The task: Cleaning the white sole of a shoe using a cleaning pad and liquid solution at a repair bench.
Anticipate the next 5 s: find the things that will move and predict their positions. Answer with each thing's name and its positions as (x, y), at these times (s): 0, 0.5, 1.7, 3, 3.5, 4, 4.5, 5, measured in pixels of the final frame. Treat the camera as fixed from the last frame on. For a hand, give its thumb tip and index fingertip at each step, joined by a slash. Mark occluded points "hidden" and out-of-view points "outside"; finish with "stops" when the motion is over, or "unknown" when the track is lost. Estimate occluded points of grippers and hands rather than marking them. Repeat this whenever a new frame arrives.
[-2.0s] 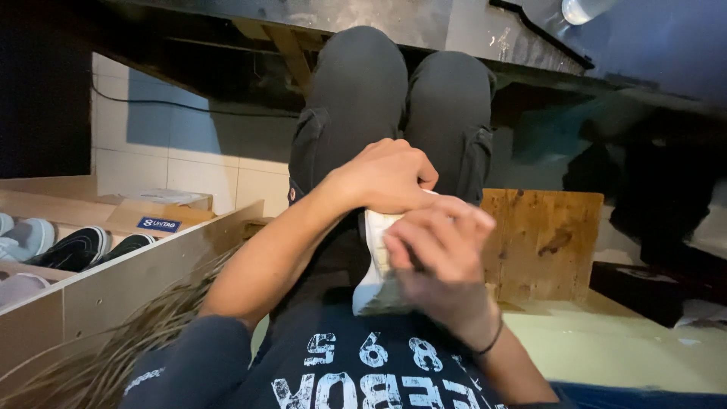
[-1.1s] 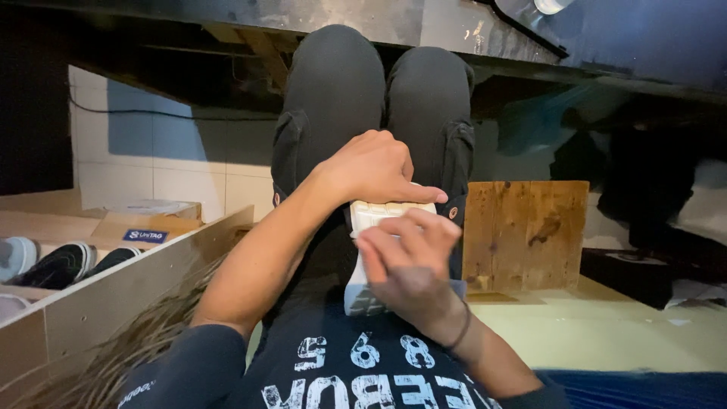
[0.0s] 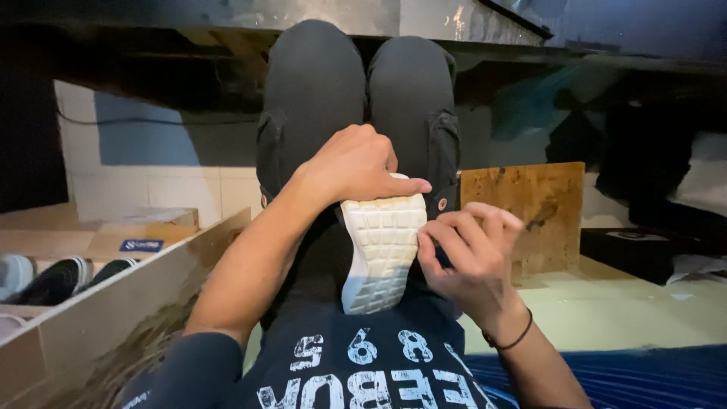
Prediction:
sneaker with white waffle sole: (382, 236) (380, 237) (374, 237) (376, 237) (376, 234) (379, 227) (346, 230) (342, 187)
crumpled used cotton pad: hidden (439, 232) hidden hidden hidden (347, 243) (435, 232) (499, 163)
left hand: (424, 188)/(380, 193) (419, 185)/(380, 189) (419, 186)/(376, 189) (414, 186)/(373, 190) (417, 184)/(377, 186) (417, 180)/(376, 185) (372, 223)/(361, 165) (262, 167)/(260, 186)
right hand: (423, 232)/(428, 236) (441, 233)/(445, 236) (370, 252)/(378, 253) (398, 248)/(402, 248) (373, 251)/(376, 249) (349, 255)/(357, 244) (446, 230)/(433, 231) (522, 167)/(502, 155)

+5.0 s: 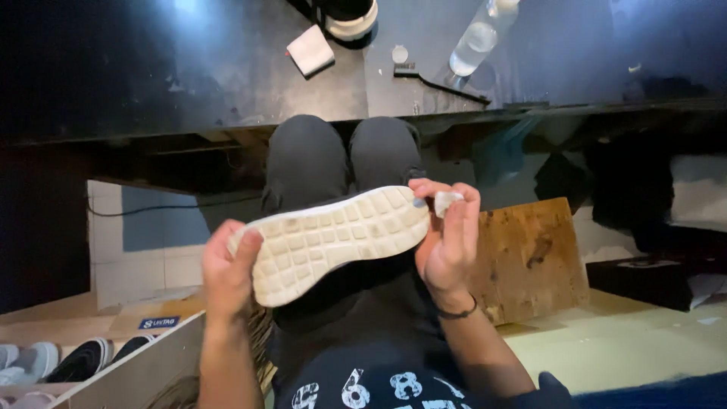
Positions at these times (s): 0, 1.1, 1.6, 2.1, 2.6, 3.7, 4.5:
sneaker with white waffle sole: (329, 239) (353, 252) stops
stack of white cotton pads: (310, 51) (289, 52) (303, 24) (293, 28) (295, 34) (297, 40) hidden
left hand: (263, 230)/(262, 245) (298, 74)/(282, 60) (313, 59)/(305, 40) (301, 55)/(287, 35) (308, 53)/(288, 36) (301, 54)/(285, 38) (318, 51)/(315, 49)
right hand: (463, 203)/(449, 196) (306, 66)/(307, 53) (325, 45)/(326, 31) (316, 47)/(323, 27) (321, 43)/(332, 22) (327, 45)/(334, 26) (385, 19)/(390, 10)

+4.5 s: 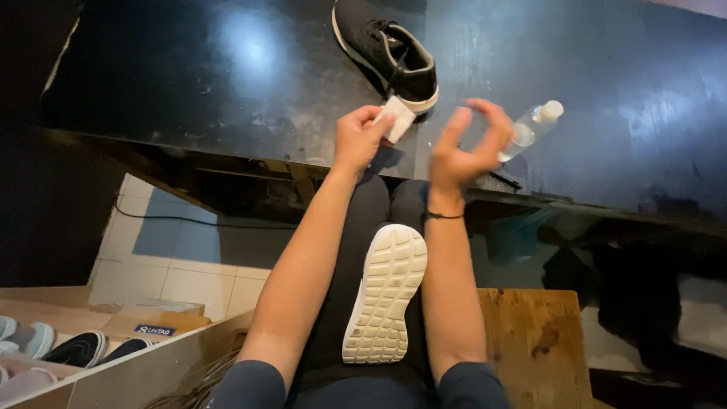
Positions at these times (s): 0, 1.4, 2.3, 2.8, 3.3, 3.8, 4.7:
fresh white cotton pad: (395, 118) (394, 121) (393, 128) (399, 127) (409, 128) (416, 127) (424, 146)
clear plastic bottle: (529, 128) (430, 149) (431, 156) (436, 154) (524, 127) (515, 127) (515, 127)
left hand: (393, 116)/(390, 114) (389, 117)/(387, 109) (385, 131)/(383, 113) (389, 128)/(391, 108) (408, 128)/(406, 117) (416, 126)/(410, 119) (411, 139)/(416, 133)
right hand: (467, 107)/(473, 101) (418, 168)/(438, 135) (422, 175)/(441, 145) (427, 173)/(448, 143) (495, 127)/(529, 122) (457, 131)/(474, 122) (443, 150)/(438, 147)

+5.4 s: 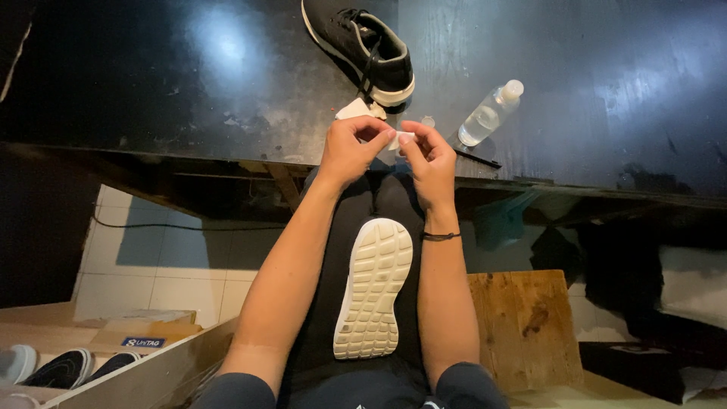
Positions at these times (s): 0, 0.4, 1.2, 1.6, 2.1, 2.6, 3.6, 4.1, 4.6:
sneaker with white waffle sole: (373, 289) (373, 289) (375, 288) (379, 299) (387, 300) stops
fresh white cotton pad: (400, 140) (397, 136) (423, 223) (411, 238) (421, 235) hidden hidden (404, 233) hidden
left hand: (393, 135)/(392, 131) (392, 133)/(393, 132) (357, 187)/(402, 200) (356, 217)/(412, 236) (363, 217)/(415, 238) (360, 220)/(418, 240) (353, 220)/(416, 238) stops
right hand: (400, 135)/(404, 127) (397, 136)/(395, 133) (427, 223)/(429, 219) (409, 239)/(413, 240) (421, 238)/(420, 245) (416, 240)/(415, 247) (402, 251)/(401, 257) (408, 234)/(407, 238) (395, 238)/(396, 239)

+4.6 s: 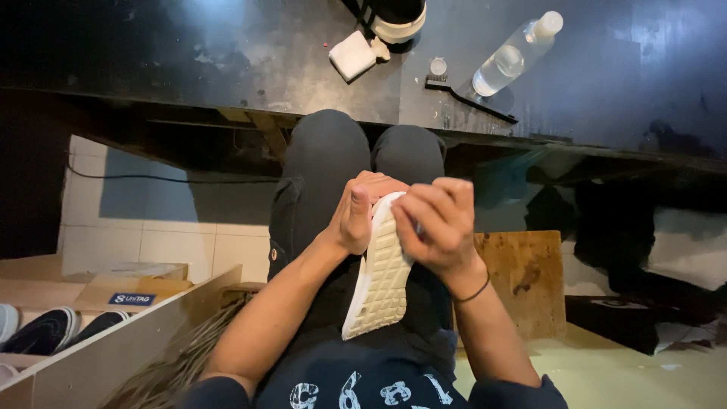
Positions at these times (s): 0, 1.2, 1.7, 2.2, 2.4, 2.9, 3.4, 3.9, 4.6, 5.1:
fresh white cotton pad: hidden hidden (403, 216) (403, 216) (403, 215) (404, 215) (402, 205) (401, 196) (397, 192) hidden
left hand: (350, 183)/(416, 205) (352, 183)/(415, 204) (350, 191)/(417, 203) (350, 189)/(416, 203) (351, 193)/(417, 203) (349, 189)/(417, 202) (352, 195)/(419, 203) (353, 198)/(416, 209) (363, 195)/(416, 211) (357, 199)/(412, 210)
right hand: (396, 204)/(397, 204) (384, 226)/(385, 226) (404, 216)/(406, 220) (379, 230)/(383, 231) (383, 230)/(388, 230) (407, 214)/(407, 219) (404, 210)/(405, 219) (398, 196)/(399, 208) (401, 192)/(402, 208) (403, 220)/(401, 230)

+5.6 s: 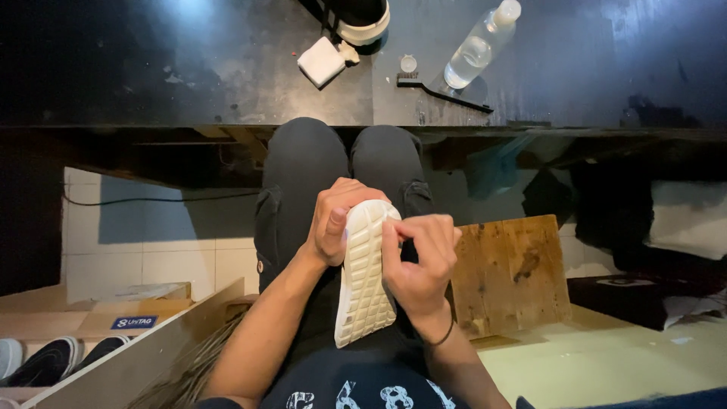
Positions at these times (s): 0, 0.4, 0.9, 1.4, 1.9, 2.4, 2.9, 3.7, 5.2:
left hand: (334, 207)/(390, 214) (337, 212)/(389, 213) (342, 213)/(387, 210) (338, 219)/(387, 212) (343, 216)/(388, 213) (344, 212)/(386, 214) (347, 214)/(391, 211) (342, 215)/(388, 212) (344, 207)/(389, 217)
right hand: (391, 220)/(388, 231) (387, 218)/(385, 221) (387, 201)/(386, 206) (386, 208)/(388, 212) (392, 214)/(392, 217) (400, 210)/(396, 219) (399, 212)/(396, 217) (388, 217)/(389, 222) (391, 198)/(388, 207)

